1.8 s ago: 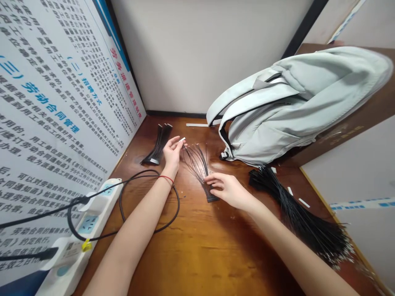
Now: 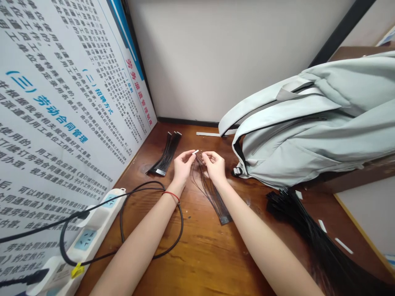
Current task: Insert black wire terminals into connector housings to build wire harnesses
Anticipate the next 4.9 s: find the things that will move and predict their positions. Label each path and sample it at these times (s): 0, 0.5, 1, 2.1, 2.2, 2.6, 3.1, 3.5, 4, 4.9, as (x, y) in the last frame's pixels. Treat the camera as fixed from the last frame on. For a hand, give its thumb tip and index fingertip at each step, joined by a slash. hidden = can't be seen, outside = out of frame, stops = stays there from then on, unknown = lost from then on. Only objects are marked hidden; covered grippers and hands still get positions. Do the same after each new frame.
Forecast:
right hand: (202, 154)/(202, 155) (199, 155)/(199, 157) (200, 155)/(200, 157) (200, 156)/(201, 158) (200, 156)/(201, 158) (200, 156)/(201, 159) (208, 152)/(202, 153) (222, 202)/(219, 202) (223, 213)/(218, 202) (217, 190)/(215, 190)

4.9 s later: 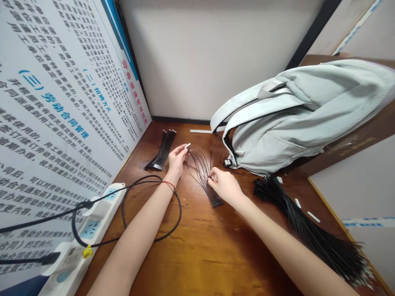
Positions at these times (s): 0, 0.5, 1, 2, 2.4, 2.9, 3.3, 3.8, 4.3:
black wire harness: (203, 176) (205, 177) (206, 179) (207, 181) (207, 182) (208, 182) (208, 182) (207, 181) (203, 176)
left hand: (189, 149)/(187, 145) (188, 148)/(186, 145) (189, 147)/(187, 145) (193, 151)/(191, 147) (194, 151)/(192, 147) (195, 151)/(193, 147) (196, 152)/(194, 148) (193, 150)/(191, 146) (187, 147)/(185, 145)
right hand: (211, 180)/(209, 179) (203, 159)/(199, 160) (195, 151)/(194, 152) (195, 149)/(194, 151) (195, 149)/(195, 151) (195, 149)/(195, 150) (196, 149)/(195, 151) (196, 149)/(193, 150) (214, 169)/(212, 169)

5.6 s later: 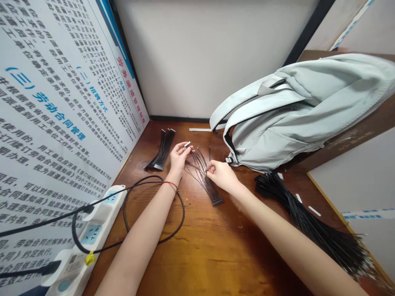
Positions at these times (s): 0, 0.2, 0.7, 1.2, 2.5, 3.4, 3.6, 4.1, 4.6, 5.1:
right hand: (210, 173)/(207, 172) (206, 164)/(202, 164) (193, 151)/(194, 152) (193, 145)/(193, 146) stops

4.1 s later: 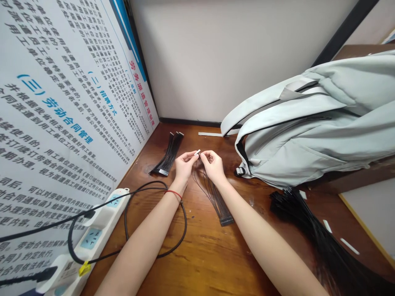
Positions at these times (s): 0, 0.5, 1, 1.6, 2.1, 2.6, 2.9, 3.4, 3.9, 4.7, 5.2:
right hand: (201, 154)/(201, 155) (201, 154)/(201, 155) (200, 154)/(200, 156) (201, 154)/(200, 155) (201, 154)/(201, 156) (201, 153)/(201, 155) (200, 153)/(202, 155) (200, 155)/(201, 156) (201, 155)/(201, 156) (198, 158)/(199, 157) (208, 187)/(209, 183)

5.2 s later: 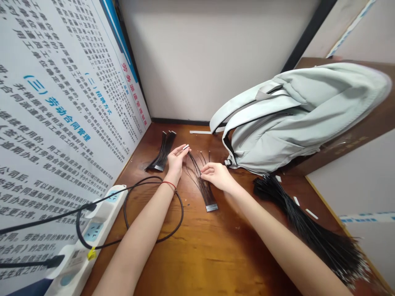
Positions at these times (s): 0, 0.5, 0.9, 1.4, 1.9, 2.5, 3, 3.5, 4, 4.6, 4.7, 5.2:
left hand: (190, 149)/(186, 145) (190, 150)/(185, 145) (190, 149)/(186, 145) (190, 149)/(186, 145) (190, 148)/(186, 145) (191, 149)/(187, 145) (192, 149)/(188, 145) (193, 150)/(190, 146) (194, 150)/(191, 147) (195, 151)/(192, 147) stops
right hand: (201, 177)/(201, 174) (213, 195)/(208, 193) (213, 198)/(208, 193) (207, 176)/(204, 177) (192, 153)/(193, 156) (196, 147)/(197, 148) (192, 150)/(194, 152) stops

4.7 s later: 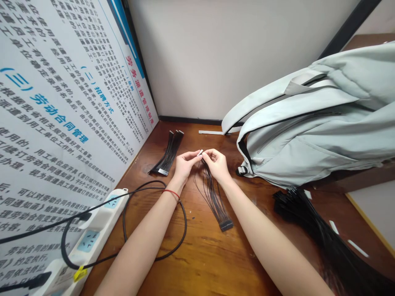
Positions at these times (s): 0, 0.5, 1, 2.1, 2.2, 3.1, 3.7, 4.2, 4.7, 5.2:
black wire harness: (213, 193) (214, 194) (211, 190) (207, 189) (208, 188) (208, 187) (209, 188) (209, 189) stops
left hand: (204, 156)/(201, 151) (206, 158)/(202, 153) (200, 153)/(198, 149) (195, 151)/(193, 149) (195, 152)/(193, 148) (195, 151)/(193, 148) (196, 151)/(193, 148) (198, 152)/(195, 149) (200, 153)/(198, 149) (202, 154)/(199, 150)
right hand: (201, 153)/(203, 154) (201, 153)/(203, 155) (200, 155)/(202, 153) (213, 188)/(211, 185) (215, 186)/(211, 184) (211, 163)/(208, 162) (202, 159)/(202, 163) (203, 153)/(202, 151) (202, 154)/(202, 155) (202, 153)/(203, 155)

